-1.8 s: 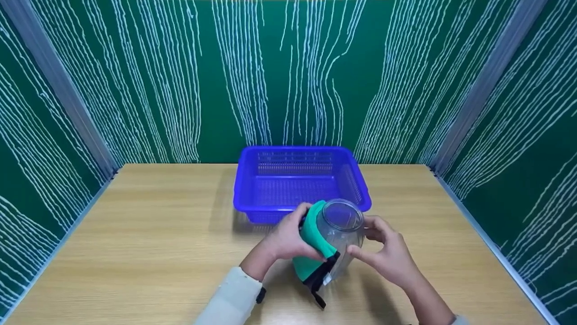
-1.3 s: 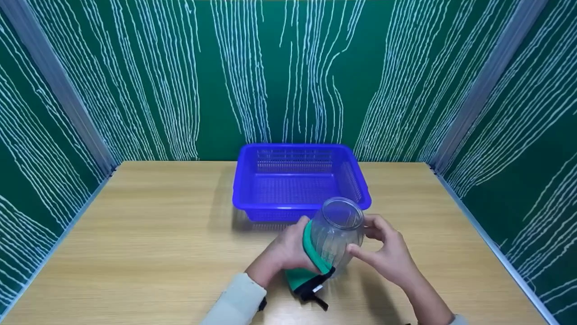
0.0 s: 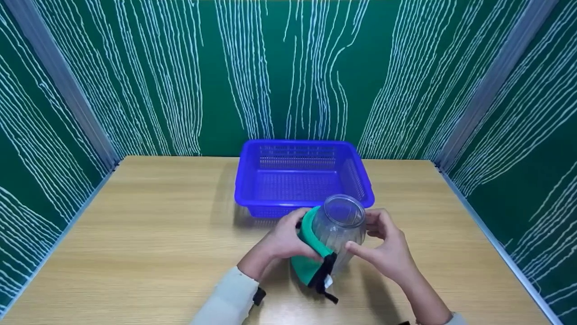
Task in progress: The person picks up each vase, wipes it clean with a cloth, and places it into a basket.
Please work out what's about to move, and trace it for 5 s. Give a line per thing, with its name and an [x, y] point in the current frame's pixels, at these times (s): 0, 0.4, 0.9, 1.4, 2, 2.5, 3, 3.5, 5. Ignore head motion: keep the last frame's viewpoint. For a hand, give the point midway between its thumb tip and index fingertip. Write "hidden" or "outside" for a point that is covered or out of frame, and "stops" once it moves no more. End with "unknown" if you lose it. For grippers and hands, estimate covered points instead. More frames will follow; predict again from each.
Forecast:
green cloth with black trim: [312, 253] [316, 242] [316, 241] [315, 245] [312, 255] [310, 265] [309, 270] [308, 267] [317, 242]
left hand: [333, 233] [336, 217] [338, 214] [337, 222] [333, 238] [331, 247] [333, 250] [330, 248] [339, 216]

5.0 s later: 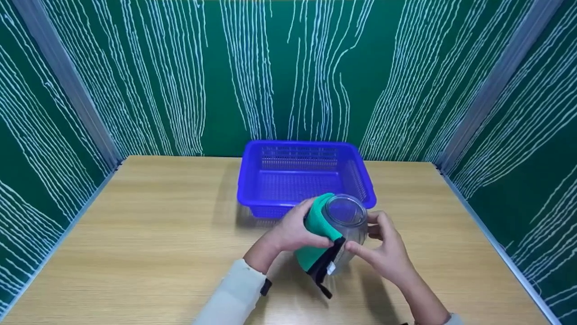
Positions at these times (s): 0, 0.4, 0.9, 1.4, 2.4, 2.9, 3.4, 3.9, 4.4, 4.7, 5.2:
green cloth with black trim: [319, 242] [316, 247] [312, 259] [310, 267] [310, 270] [309, 266] [312, 252] [315, 241] [318, 240] [317, 242] [315, 246]
left hand: [342, 217] [340, 226] [336, 243] [335, 251] [332, 256] [332, 248] [333, 233] [333, 216] [339, 215] [338, 220] [336, 224]

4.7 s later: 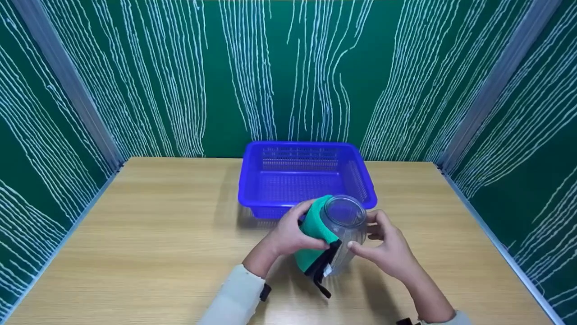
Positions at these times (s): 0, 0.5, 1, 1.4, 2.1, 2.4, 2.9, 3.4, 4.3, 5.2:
green cloth with black trim: [317, 243] [315, 247] [312, 254] [309, 260] [307, 268] [306, 270] [305, 269] [307, 264] [312, 246] [319, 238]
left hand: [338, 220] [336, 225] [333, 233] [332, 240] [330, 251] [329, 254] [329, 252] [331, 241] [334, 221] [342, 212]

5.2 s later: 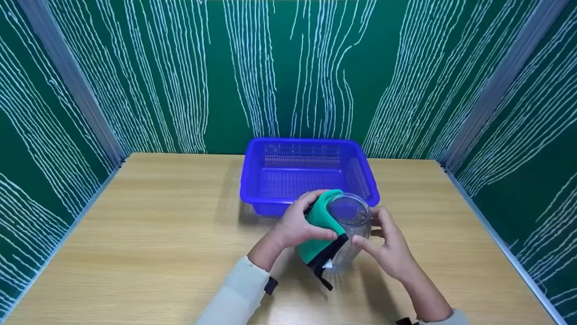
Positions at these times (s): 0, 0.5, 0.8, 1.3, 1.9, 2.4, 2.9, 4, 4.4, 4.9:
green cloth with black trim: [322, 236] [322, 237] [321, 239] [319, 243] [318, 248] [314, 259] [312, 264] [311, 263] [313, 253] [314, 247]
left hand: [345, 210] [348, 212] [345, 216] [342, 224] [340, 231] [337, 241] [335, 247] [336, 243] [336, 232] [337, 222]

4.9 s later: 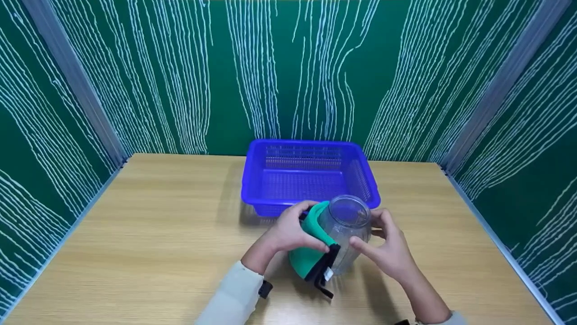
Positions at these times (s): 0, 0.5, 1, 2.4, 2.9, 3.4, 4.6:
green cloth with black trim: [314, 248] [318, 238] [321, 240] [317, 251] [313, 263] stops
left hand: [337, 224] [342, 212] [348, 215] [342, 233] [338, 248] stops

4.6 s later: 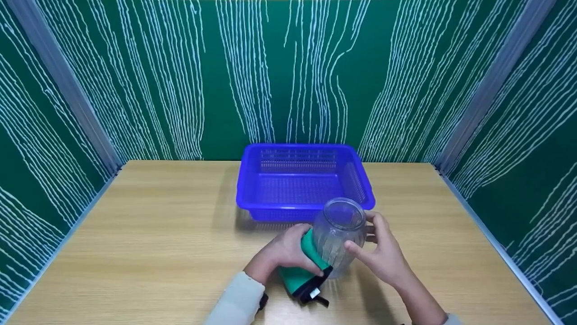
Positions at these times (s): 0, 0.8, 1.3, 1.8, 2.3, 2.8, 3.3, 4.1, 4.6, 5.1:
green cloth with black trim: [307, 269] [310, 258] [312, 251] [313, 246] [315, 244] [317, 243] [315, 242] [315, 245] stops
left hand: [332, 250] [334, 237] [336, 229] [335, 220] [339, 219] [341, 215] [340, 216] [339, 220] [338, 223] [337, 225]

